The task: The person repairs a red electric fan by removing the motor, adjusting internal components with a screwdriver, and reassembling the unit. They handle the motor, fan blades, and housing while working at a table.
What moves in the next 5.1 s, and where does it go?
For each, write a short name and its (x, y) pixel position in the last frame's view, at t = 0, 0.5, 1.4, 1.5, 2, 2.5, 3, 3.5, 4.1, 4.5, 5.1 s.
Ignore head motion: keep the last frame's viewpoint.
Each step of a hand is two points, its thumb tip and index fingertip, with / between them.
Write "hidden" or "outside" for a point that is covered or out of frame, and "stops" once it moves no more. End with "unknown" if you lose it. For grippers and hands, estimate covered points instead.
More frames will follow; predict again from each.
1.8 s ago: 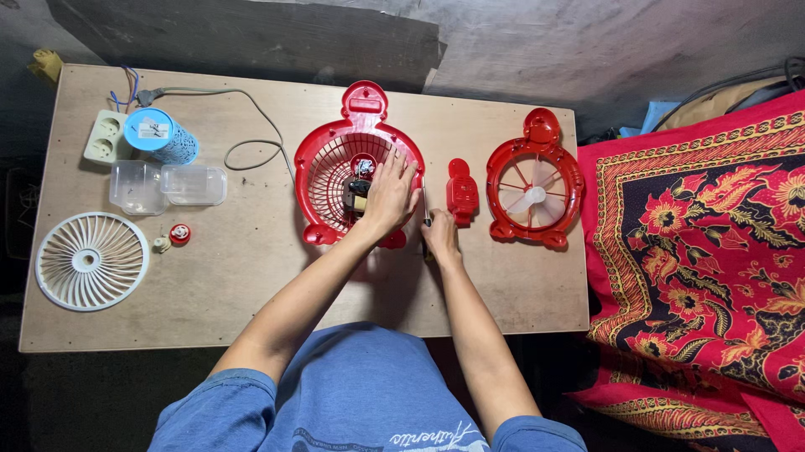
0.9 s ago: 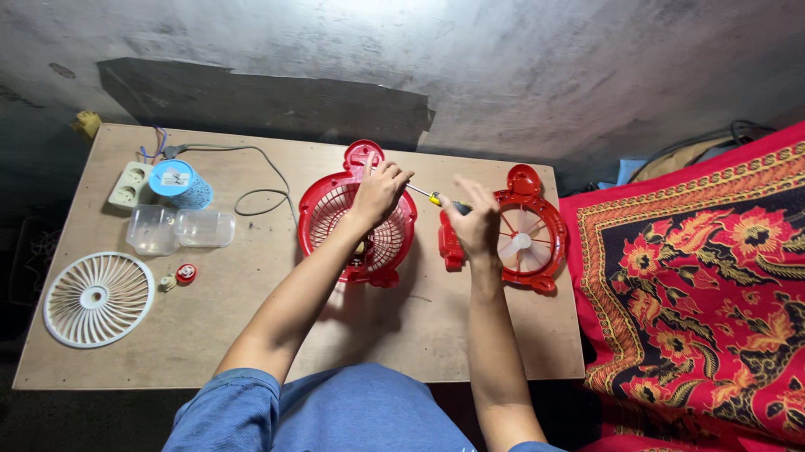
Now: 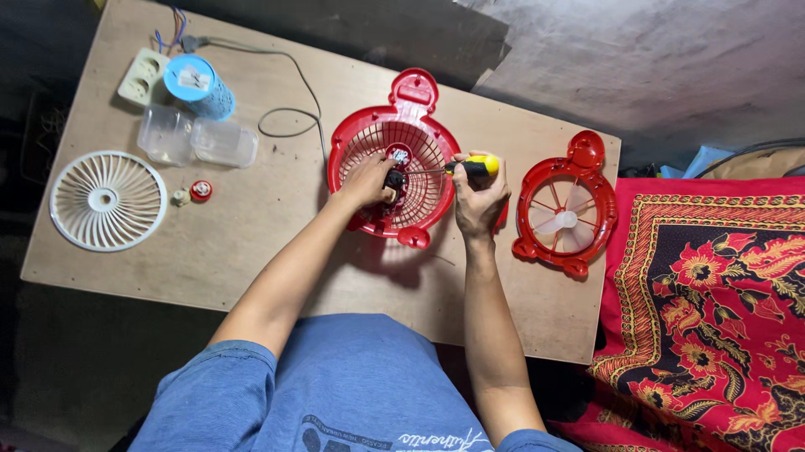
yellow and black screwdriver: (458, 167) (446, 164) (439, 160) (434, 163) (424, 166) (431, 173) (427, 176) (431, 175) (428, 176) (430, 173) (434, 175)
left hand: (392, 195)/(396, 158) (389, 182)/(386, 160) (388, 183)/(385, 163) (388, 184)/(385, 163) (384, 180)/(382, 161) (381, 176)/(378, 158) (378, 176)/(378, 159) (381, 175)/(380, 159) (379, 175)/(379, 158) (380, 176)/(379, 155) (384, 172)/(389, 159)
right hand: (459, 164)/(472, 155) (446, 164)/(461, 152) (451, 171)/(449, 148) (444, 169)/(440, 149) (437, 166)/(433, 154) (448, 170)/(445, 158) (445, 174)/(443, 164) (446, 172)/(444, 160) stops

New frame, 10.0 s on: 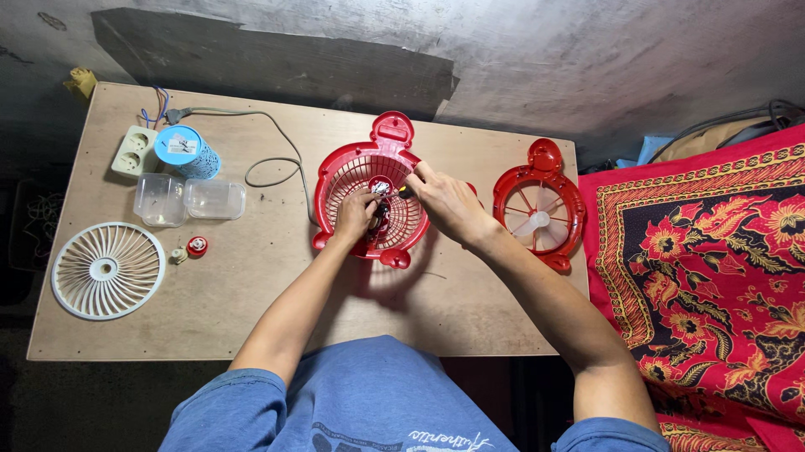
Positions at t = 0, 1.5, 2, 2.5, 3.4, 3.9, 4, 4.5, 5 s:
yellow and black screwdriver: (406, 192) (410, 194) (410, 193) (448, 171) (394, 187) (396, 179) stops
small black fan motor with yellow coil: (376, 216) (380, 215) (379, 216) (374, 214) (369, 215) (369, 200) (370, 199) stops
left hand: (376, 202)/(376, 195) (378, 207)/(379, 186) (378, 202)/(381, 195) (372, 203)/(370, 187) (366, 206)/(359, 187) (358, 193)/(358, 180) (358, 191)/(359, 178) stops
right hand: (420, 191)/(416, 182) (414, 191)/(421, 181) (423, 196)/(414, 185) (459, 184)/(462, 165) (383, 211)/(390, 202) (383, 190)/(384, 187) stops

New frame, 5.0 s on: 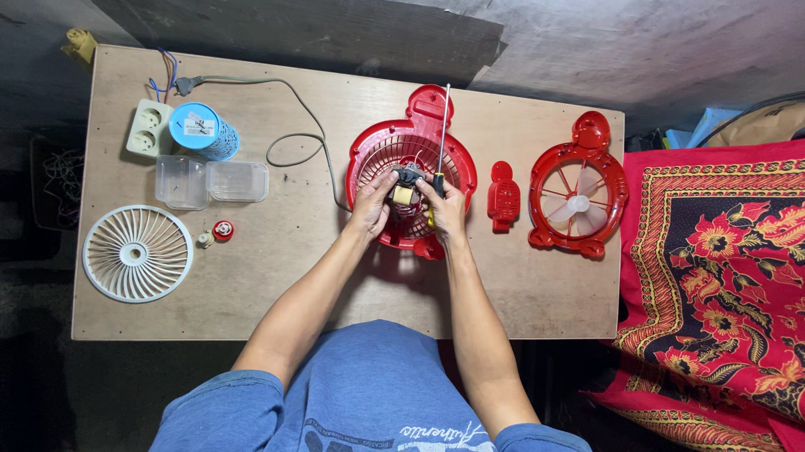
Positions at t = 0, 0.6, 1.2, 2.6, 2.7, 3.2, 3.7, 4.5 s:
yellow and black screwdriver: (439, 176) (442, 178) (443, 178) (440, 179) (469, 174) (474, 201) (473, 142) hidden
small black fan motor with yellow coil: (405, 186) (404, 185) (403, 183) (397, 188) (394, 189) (396, 189) (404, 186) (428, 185)
left hand: (393, 176)/(400, 169) (391, 173)/(402, 170) (389, 174)/(399, 167) (381, 163)/(398, 165) (379, 164)/(394, 166) (381, 163)/(398, 166) (384, 162)/(397, 163) (417, 181)/(421, 165)
right hand: (420, 184)/(422, 176) (420, 187)/(425, 177) (420, 186)/(425, 175) (420, 186)/(426, 174) (456, 182)/(455, 175) (475, 214)/(480, 197) (419, 199)/(436, 170) (434, 187)/(432, 175)

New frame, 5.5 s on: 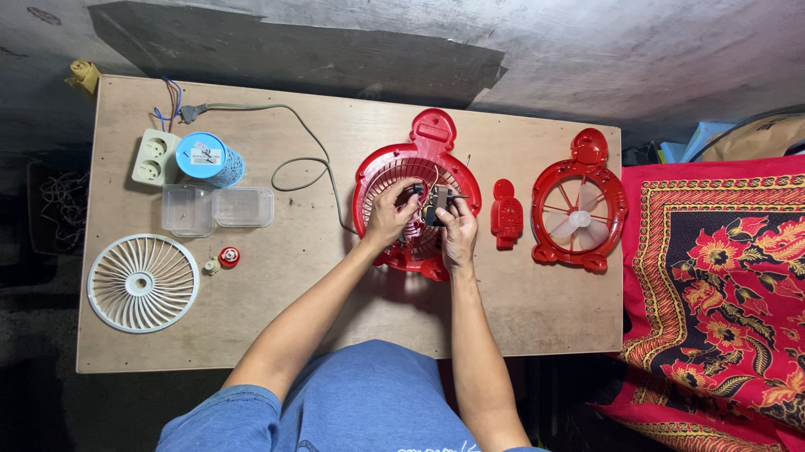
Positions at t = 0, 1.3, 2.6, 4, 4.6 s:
small black fan motor with yellow coil: (439, 206) (456, 200) (445, 202) stops
left hand: (417, 198)/(418, 181) (421, 196)/(419, 200) (424, 172)/(430, 155) (436, 195)/(444, 168) (443, 210)/(445, 171)
right hand: (439, 210)/(447, 186) (464, 213)/(464, 185) (451, 212)/(454, 180) (441, 211)/(457, 181) (444, 210)/(455, 183)

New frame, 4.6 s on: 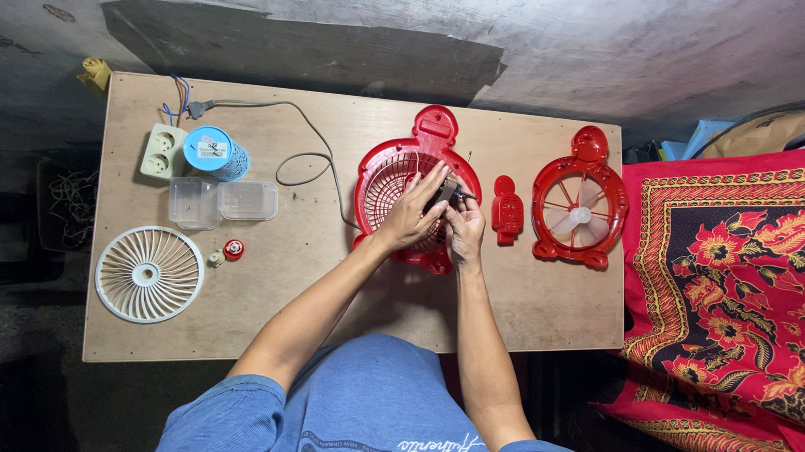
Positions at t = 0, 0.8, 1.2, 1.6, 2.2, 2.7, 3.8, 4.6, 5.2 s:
yellow and black screwdriver: hidden hidden hidden hidden hidden hidden (453, 208) (457, 211) (542, 204)
small black fan motor with yellow coil: (447, 196) (440, 192) (427, 186) (425, 185) (428, 187) (430, 188) (420, 200) (422, 208) (422, 209)
left hand: (444, 204)/(446, 166) (434, 196)/(425, 163) (412, 183)/(423, 171) (412, 182)/(420, 167) (414, 174)/(423, 167) (415, 178)/(422, 171) (416, 191)/(411, 181) (422, 202)/(419, 196) (420, 199)/(415, 193)
right hand: (445, 205)/(456, 179) (429, 205)/(456, 176) (435, 195)/(443, 174) (439, 193)/(445, 174) (442, 194)/(447, 175) (448, 189)/(447, 178) (458, 212)/(460, 208) (456, 217)/(460, 217) (539, 209)/(563, 200)

